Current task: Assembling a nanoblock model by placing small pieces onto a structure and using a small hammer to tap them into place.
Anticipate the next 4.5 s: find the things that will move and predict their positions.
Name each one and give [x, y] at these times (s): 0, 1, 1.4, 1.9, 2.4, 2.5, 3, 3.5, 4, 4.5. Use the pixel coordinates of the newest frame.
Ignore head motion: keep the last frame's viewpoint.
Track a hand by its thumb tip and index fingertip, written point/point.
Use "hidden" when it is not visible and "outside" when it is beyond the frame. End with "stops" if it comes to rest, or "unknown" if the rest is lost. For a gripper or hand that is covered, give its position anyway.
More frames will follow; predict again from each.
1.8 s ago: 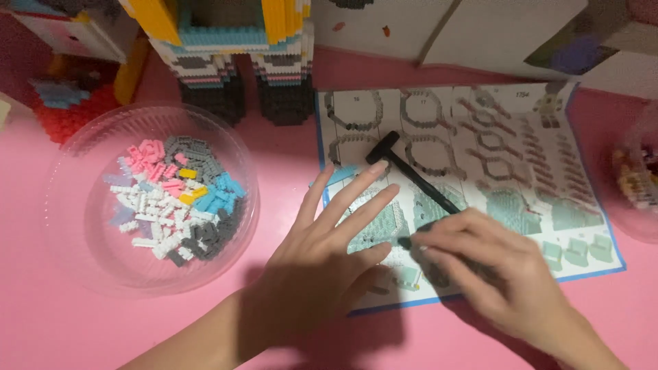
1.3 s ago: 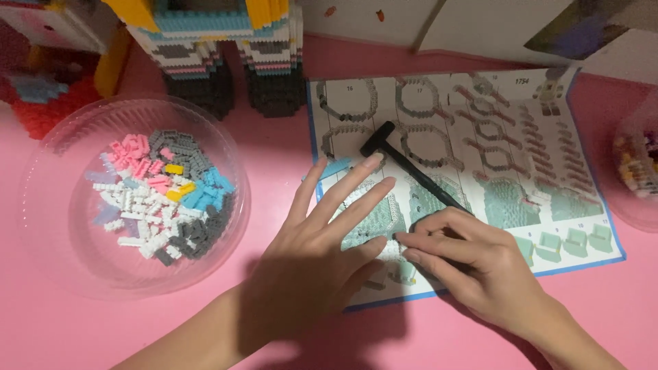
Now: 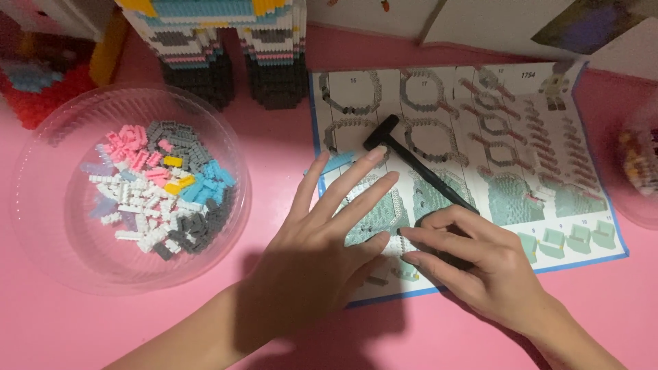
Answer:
right hand: [412, 258]/[402, 229] [411, 261]/[400, 232] [415, 256]/[408, 242] [385, 301]/[399, 248] [538, 162]/[545, 159] [540, 162]/[547, 164] [425, 263]/[418, 237] [432, 276]/[423, 238] [421, 263]/[414, 234] [420, 261]/[412, 234]

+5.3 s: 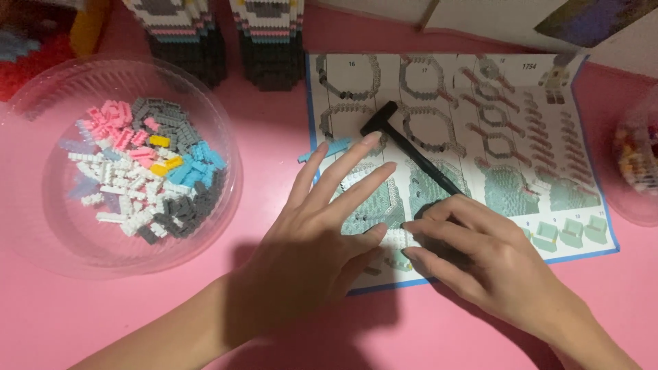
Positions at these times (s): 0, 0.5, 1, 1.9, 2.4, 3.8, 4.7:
small black hammer: [408, 149] [408, 149] [438, 166] [468, 228] [463, 217] [405, 139] [405, 139]
white nanoblock slab: [394, 239] [391, 237] [386, 224] [385, 225] [383, 225] [396, 239] [392, 245]
left hand: [393, 236]/[378, 248] [383, 233]/[367, 244] [373, 223]/[356, 231] [375, 223]/[352, 238] [376, 220]/[348, 241] [396, 251]/[374, 245] [398, 247]/[377, 244]
right hand: [412, 255]/[405, 227] [425, 223]/[436, 179] [482, 187]/[494, 180] [511, 173]/[542, 225] [529, 158]/[527, 209] [438, 235]/[426, 240] [429, 263]/[415, 235]

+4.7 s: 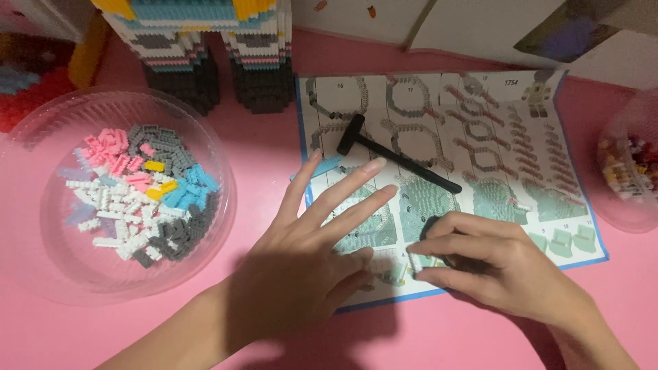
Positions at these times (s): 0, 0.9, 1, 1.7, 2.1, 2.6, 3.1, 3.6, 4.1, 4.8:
small black hammer: [393, 157] [393, 157] [393, 157] [393, 157] [393, 157] [398, 156] [470, 227] [465, 240] [481, 256] [452, 229]
white nanoblock slab: [382, 262] [383, 261] [383, 262] [383, 260] [384, 257] [384, 252] stops
small white brick: [415, 262] [402, 258] [402, 258] [399, 259] hidden hidden hidden hidden hidden hidden
left hand: [388, 264]/[368, 261] [373, 263]/[387, 214] [373, 262]/[387, 210] [382, 263]/[380, 220] [373, 260]/[351, 266] [376, 256]/[354, 264] [375, 251]/[353, 259] stops
right hand: [422, 277]/[407, 250] [405, 272]/[396, 246] [405, 273]/[396, 247] [403, 271]/[396, 254] [527, 213]/[532, 193] [441, 179]/[451, 169] [528, 173]/[549, 221] [521, 177]/[525, 218] [510, 183]/[518, 219] [511, 181]/[504, 212]

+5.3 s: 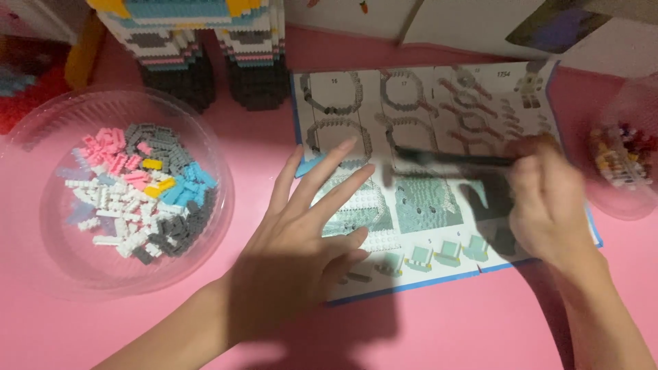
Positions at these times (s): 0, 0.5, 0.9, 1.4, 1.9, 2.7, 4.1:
small black hammer: [452, 158] [424, 157] [424, 157] [424, 157] [424, 157] [424, 157] [448, 190]
tiny white brick: [518, 196] [518, 196] [506, 195] [418, 231] [404, 234] [401, 235] hidden
left hand: [369, 241]/[343, 259] [370, 244]/[356, 246] [376, 248]/[356, 247] [373, 245]/[355, 244] [373, 240]/[353, 242] [370, 233]/[371, 191] [369, 247]/[343, 251]
right hand: [521, 159]/[528, 188] [546, 166]/[541, 154] [501, 208]/[497, 199] [420, 241]/[409, 233] [406, 255]/[398, 219] [401, 251]/[393, 224] [480, 191]/[466, 198]

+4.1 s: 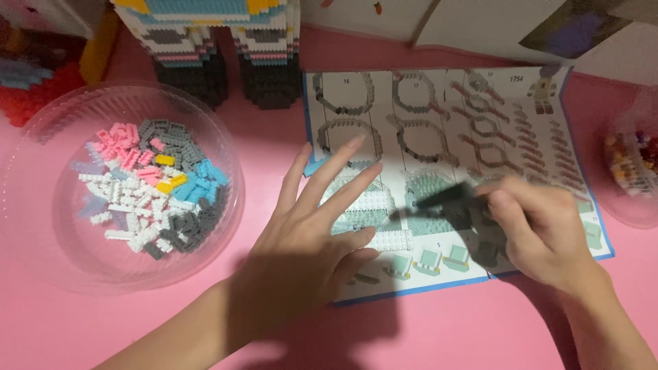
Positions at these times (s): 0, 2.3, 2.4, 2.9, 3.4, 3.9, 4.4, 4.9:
small black hammer: [458, 193] [470, 159] stops
white nanoblock slab: [390, 241] [393, 255] [393, 255] [398, 233] [411, 236] [406, 241] stops
white nanoblock slab: [370, 200] hidden hidden hidden [383, 238] [385, 242] stops
left hand: [380, 248]/[352, 252] [365, 256]/[380, 231] [356, 260]/[376, 231] [352, 248]/[382, 223] [384, 250]/[373, 231] [377, 251]/[374, 235] stops

